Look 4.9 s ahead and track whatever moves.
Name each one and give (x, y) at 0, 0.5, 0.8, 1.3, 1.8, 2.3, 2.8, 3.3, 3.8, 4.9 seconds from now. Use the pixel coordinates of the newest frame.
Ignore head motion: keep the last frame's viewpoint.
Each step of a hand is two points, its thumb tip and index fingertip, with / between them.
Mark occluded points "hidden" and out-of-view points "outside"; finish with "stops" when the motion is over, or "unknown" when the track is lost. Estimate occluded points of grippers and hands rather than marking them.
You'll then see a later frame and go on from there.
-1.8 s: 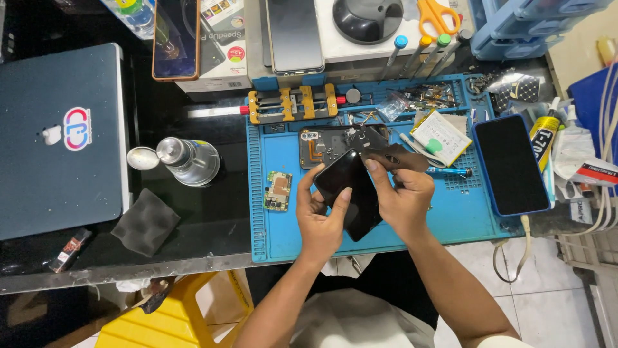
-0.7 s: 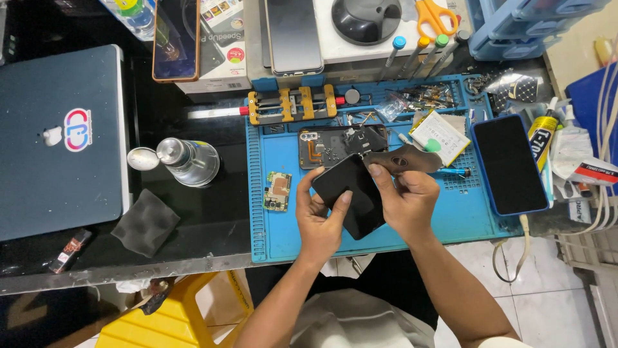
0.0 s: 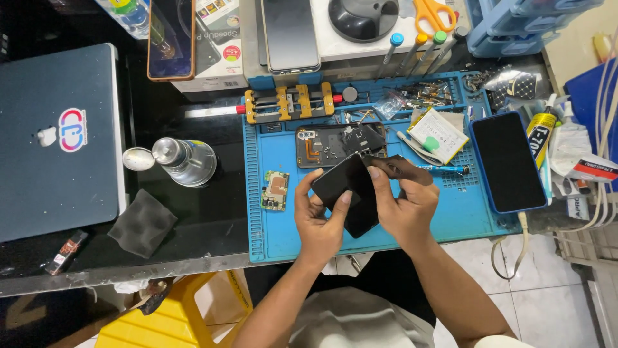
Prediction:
thin metal pry tool: (396, 168) (395, 156) (397, 169) (393, 166) (390, 167) (390, 170) (388, 173) (386, 174) (386, 178) (402, 187)
left hand: (348, 195)/(320, 170) (345, 183)/(317, 162) (340, 179)/(311, 162) (340, 181)/(310, 165) (343, 181)/(311, 165) (342, 181)/(314, 164) (340, 179)/(311, 163) (336, 178)/(308, 164) (335, 177)/(308, 164) (338, 176)/(314, 158)
right hand: (380, 167)/(381, 191) (370, 162)/(377, 178) (371, 164)/(371, 172) (369, 164)/(369, 164) (367, 166)/(370, 166) (362, 164)/(367, 165) (362, 165)/(365, 164) (358, 163)/(358, 167) (360, 169)/(361, 175) (374, 176)/(370, 177)

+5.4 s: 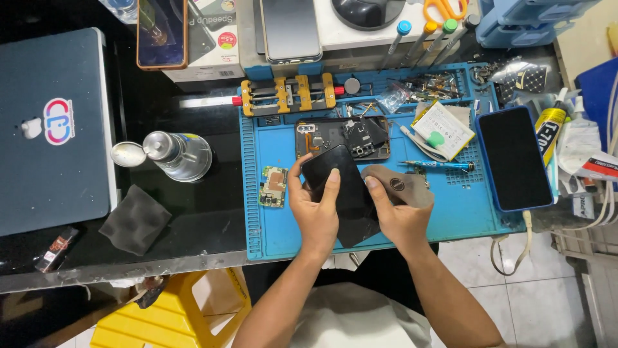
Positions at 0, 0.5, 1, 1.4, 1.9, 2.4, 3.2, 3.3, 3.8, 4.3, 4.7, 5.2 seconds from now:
thin metal pry tool: (398, 185) (396, 183) (392, 187) (391, 183) (390, 177) (387, 162) (374, 137) (373, 137) (371, 132) (368, 130) (374, 131) (390, 143)
right hand: (368, 173)/(369, 172) (372, 175)/(371, 176) (370, 173)/(372, 178) (369, 169)/(369, 173) (369, 164)/(371, 166) (364, 163)/(369, 165) (366, 159)/(367, 169) (368, 158)/(369, 169) (371, 158)/(373, 165) (365, 157)/(374, 167) (361, 154)/(376, 169) (360, 150)/(363, 167)

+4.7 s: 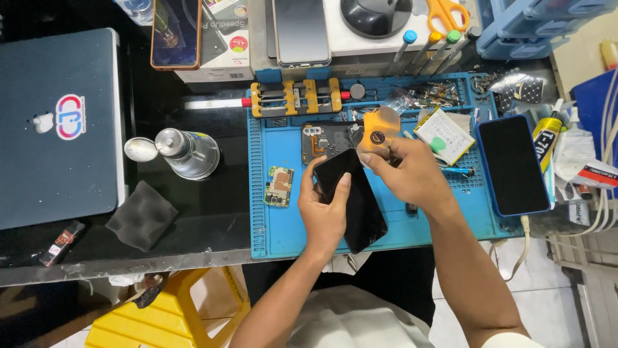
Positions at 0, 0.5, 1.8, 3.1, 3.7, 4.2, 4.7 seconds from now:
thin metal pry tool: (379, 134) (394, 146) (392, 149) (387, 157) (384, 152) (387, 146) (397, 143)
right hand: (366, 156)/(380, 171) (364, 152)/(367, 169) (369, 154)/(368, 154) (367, 158)/(367, 156) (368, 157)/(365, 156) (367, 159)/(367, 167) (371, 158)/(373, 169)

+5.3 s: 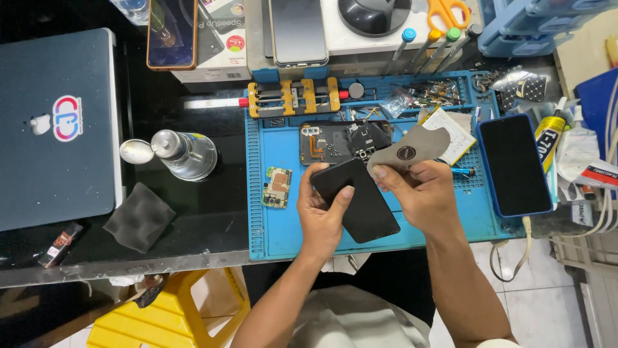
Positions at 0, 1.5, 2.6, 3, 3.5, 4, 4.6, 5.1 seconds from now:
black phone screen assembly: (355, 200) (357, 203) (350, 218) (348, 232) (348, 236) (350, 242) (350, 216) (351, 215)
thin metal pry tool: (407, 153) (416, 166) (201, 92) (157, 104) (153, 109) (150, 107) (370, 127) (374, 146)
left hand: (348, 188)/(326, 166) (350, 196)/(327, 170) (341, 196)/(317, 177) (346, 201)/(310, 173) (346, 202)/(306, 172) (348, 205)/(307, 170) (342, 195)/(319, 175) (341, 194)/(319, 174)
right hand: (377, 170)/(381, 179) (383, 179)/(385, 187) (204, 115)/(209, 122) (171, 125)/(172, 130) (174, 128)/(174, 132) (169, 126)/(168, 133) (355, 146)/(368, 163) (353, 157)/(364, 171)

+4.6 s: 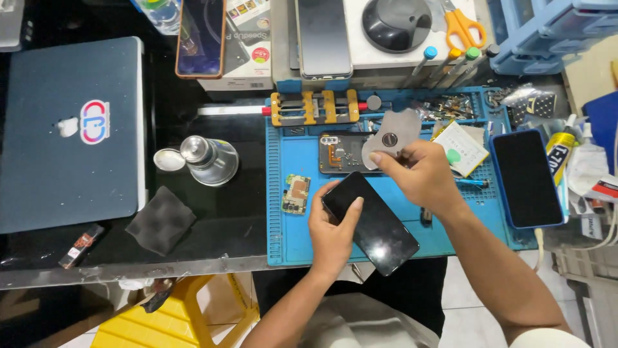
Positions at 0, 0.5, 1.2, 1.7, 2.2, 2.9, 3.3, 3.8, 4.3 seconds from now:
thin metal pry tool: (391, 137) (395, 156) (393, 157) (392, 156) (393, 155) (390, 157) (394, 158) stops
right hand: (377, 155)/(389, 171) (374, 166)/(385, 180) (374, 165)/(383, 179) (376, 166)/(382, 176) (376, 165)/(379, 173) (374, 166)/(372, 164) (376, 166)/(376, 164) (377, 171)/(377, 171) (375, 172)/(373, 166)

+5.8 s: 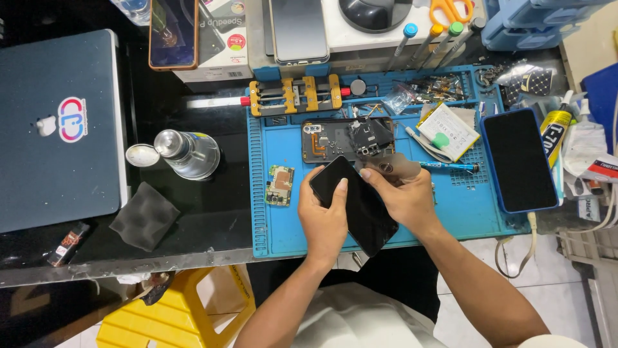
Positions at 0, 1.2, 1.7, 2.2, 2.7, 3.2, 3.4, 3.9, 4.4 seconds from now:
thin metal pry tool: (388, 167) (385, 150) (393, 156) (405, 170) (407, 172) (425, 174) (433, 178) (428, 174) (425, 169)
left hand: (345, 182)/(323, 166) (349, 189)/(331, 170) (350, 197)/(333, 174) (349, 207)/(331, 183) (348, 209)/(331, 186) (356, 205)/(339, 180) (366, 203)/(347, 178) (377, 202)/(355, 173) (391, 199)/(362, 176)
right hand: (364, 168)/(365, 161) (365, 168)/(364, 167) (375, 174)/(371, 174) (388, 191)/(382, 189) (387, 191)/(383, 192) (396, 186)/(391, 183) (401, 187)/(397, 184) (399, 184)/(395, 180) (398, 180)/(395, 182)

